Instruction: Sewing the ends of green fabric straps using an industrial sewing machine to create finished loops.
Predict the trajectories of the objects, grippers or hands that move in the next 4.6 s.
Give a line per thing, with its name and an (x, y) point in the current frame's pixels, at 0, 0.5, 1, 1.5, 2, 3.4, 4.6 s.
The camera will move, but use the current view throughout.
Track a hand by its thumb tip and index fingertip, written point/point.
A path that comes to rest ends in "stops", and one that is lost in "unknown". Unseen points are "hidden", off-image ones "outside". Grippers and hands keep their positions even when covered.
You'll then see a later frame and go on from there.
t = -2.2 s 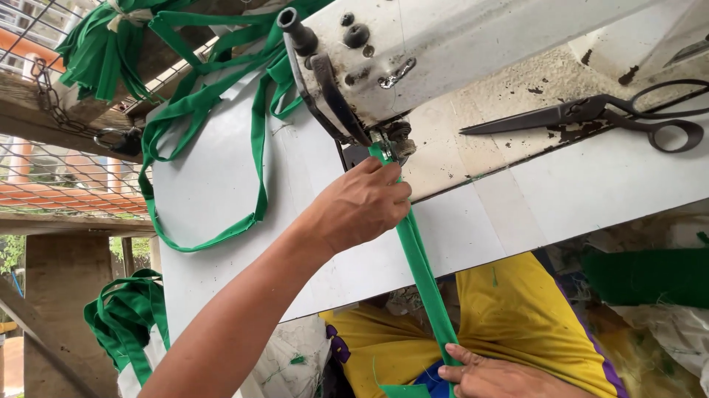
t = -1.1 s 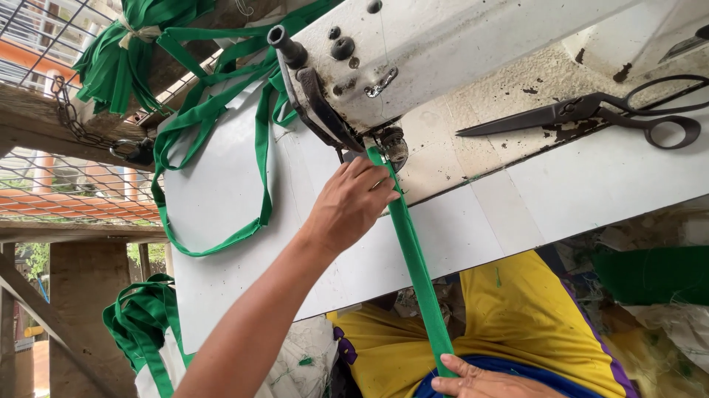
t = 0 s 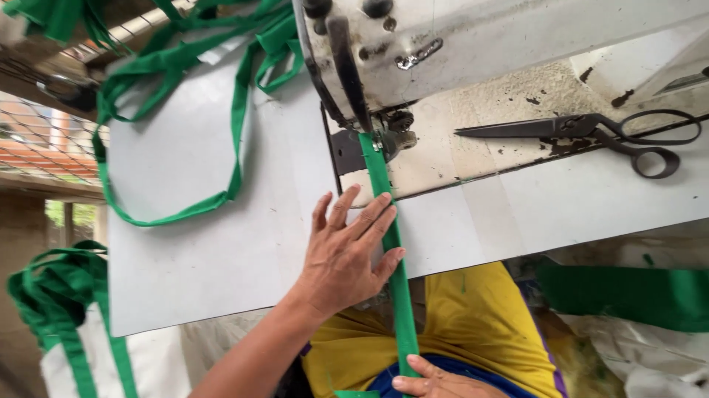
folded green fabric strap: (399, 282) (396, 273) (401, 275) (396, 251) (394, 233) (371, 175) (371, 191)
left hand: (402, 247)/(393, 210) (393, 209)/(379, 176) (403, 251)/(391, 219) (393, 216)/(385, 185) (394, 240)/(385, 220) (376, 208)/(375, 200) (377, 220)/(352, 218)
right hand: outside/(406, 381) (412, 377)/(410, 372) (421, 367)/(410, 353) (411, 320)/(402, 312) (423, 311)/(403, 295) (392, 213)/(386, 216) (389, 180)/(375, 171)

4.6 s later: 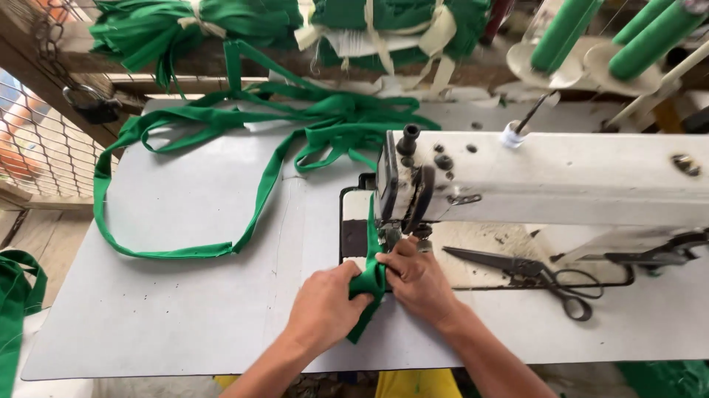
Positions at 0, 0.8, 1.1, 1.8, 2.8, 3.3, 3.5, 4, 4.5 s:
folded green fabric strap: (372, 271) (383, 281) (385, 281) (385, 284) (380, 275) stops
left hand: (376, 298)/(353, 291) (393, 328)/(381, 326) (400, 337)/(389, 329) (398, 331)/(383, 343) (381, 355)/(371, 369) (384, 361)/(373, 377) (375, 368)/(373, 376) (374, 359)/(364, 378) (376, 360)/(369, 377)
right hand: (386, 266)/(375, 255) (398, 330)/(404, 323) (412, 320)/(407, 340) (396, 340)/(402, 368) (386, 356)/(386, 366) (390, 360)/(392, 370) (390, 360)/(391, 370) (389, 355)/(392, 367) (390, 353)/(390, 367)

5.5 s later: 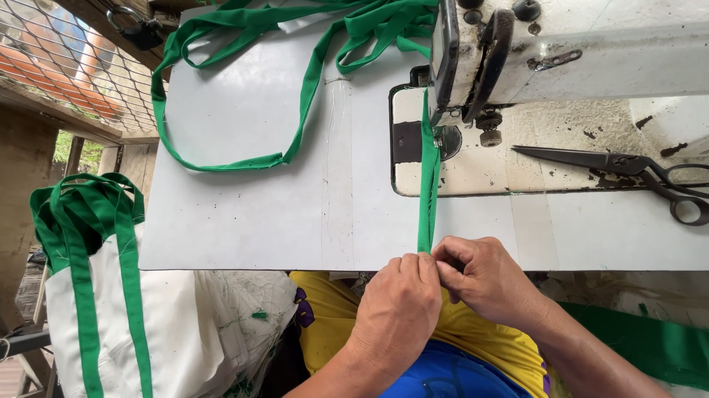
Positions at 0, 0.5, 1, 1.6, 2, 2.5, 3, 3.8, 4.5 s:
folded green fabric strap: (429, 182) (430, 185) (437, 186) (439, 216) (442, 213) (445, 204) (447, 204) (442, 171) (442, 165)
left hand: (418, 272)/(422, 279) (415, 270)/(419, 283) (404, 219)/(415, 218) (439, 187)/(431, 190) (447, 178)/(443, 186) (437, 191)/(438, 170) (444, 185)/(439, 157) (438, 191)/(443, 184) (439, 209)/(443, 193)
right hand: (434, 265)/(435, 279) (447, 265)/(436, 247) (444, 252)/(440, 254) (450, 259)/(443, 257) (450, 257)/(451, 266) (450, 252)/(452, 256) (451, 261)/(446, 249) (444, 255)/(436, 244) (443, 236)/(436, 225)

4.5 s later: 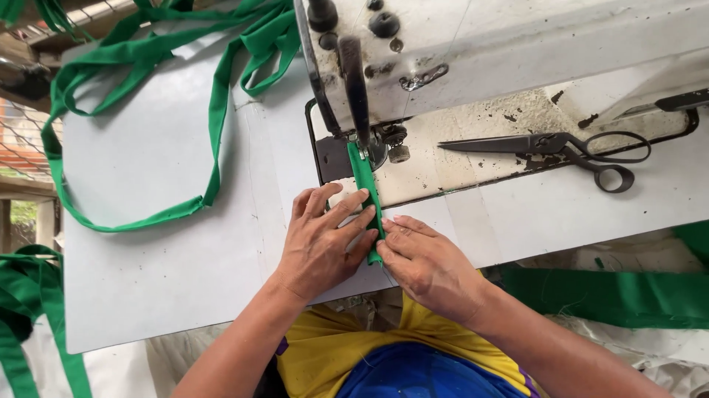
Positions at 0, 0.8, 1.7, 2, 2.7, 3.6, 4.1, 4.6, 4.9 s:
folded green fabric strap: (366, 186) (363, 170) (362, 164) (348, 127) (335, 100) (330, 119) stops
wide green fabric strip: (609, 296) (609, 296) (609, 296) (609, 296) (609, 296) (609, 296) (609, 296) outside outside
left hand: (373, 230)/(374, 212) (365, 204)/(368, 199) (366, 201)/(369, 191) (359, 181)/(359, 179) (350, 166)/(349, 156) (267, 129)/(260, 115) unknown
right hand: (382, 257)/(373, 247) (377, 224)/(372, 218) (373, 199)/(369, 198) (371, 187)/(365, 182) (375, 207)/(368, 184) (398, 226)/(393, 211) (576, 304)/(577, 300) (610, 300)/(623, 297) (623, 299)/(624, 304)

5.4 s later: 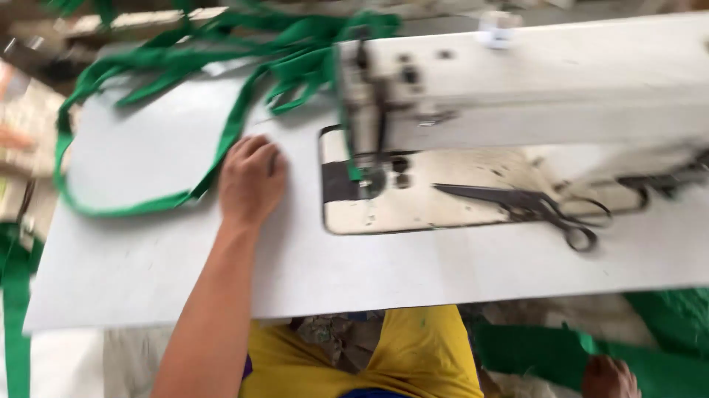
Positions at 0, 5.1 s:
left hand: (275, 155)/(277, 159) (396, 333)/(402, 338)

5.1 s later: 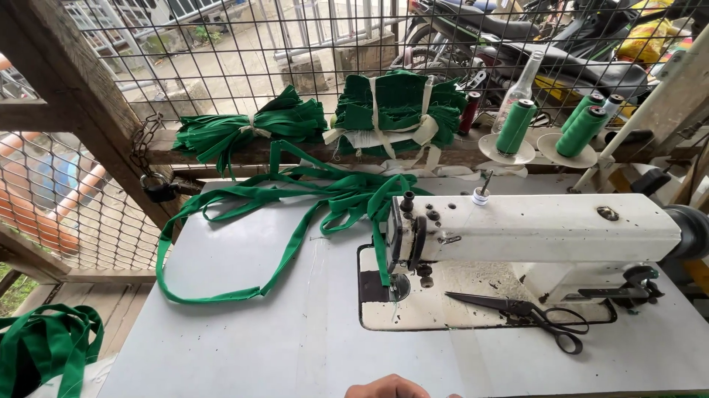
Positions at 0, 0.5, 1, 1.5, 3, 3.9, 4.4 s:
wide green fabric strip: hidden (442, 394) (472, 385) (465, 369) outside (454, 388) (429, 359)
left hand: (424, 390)/(429, 394) (415, 385)/(421, 383) (457, 396)/outside (455, 387)/(458, 362) outside outside/(439, 387) (418, 363)/(414, 344)

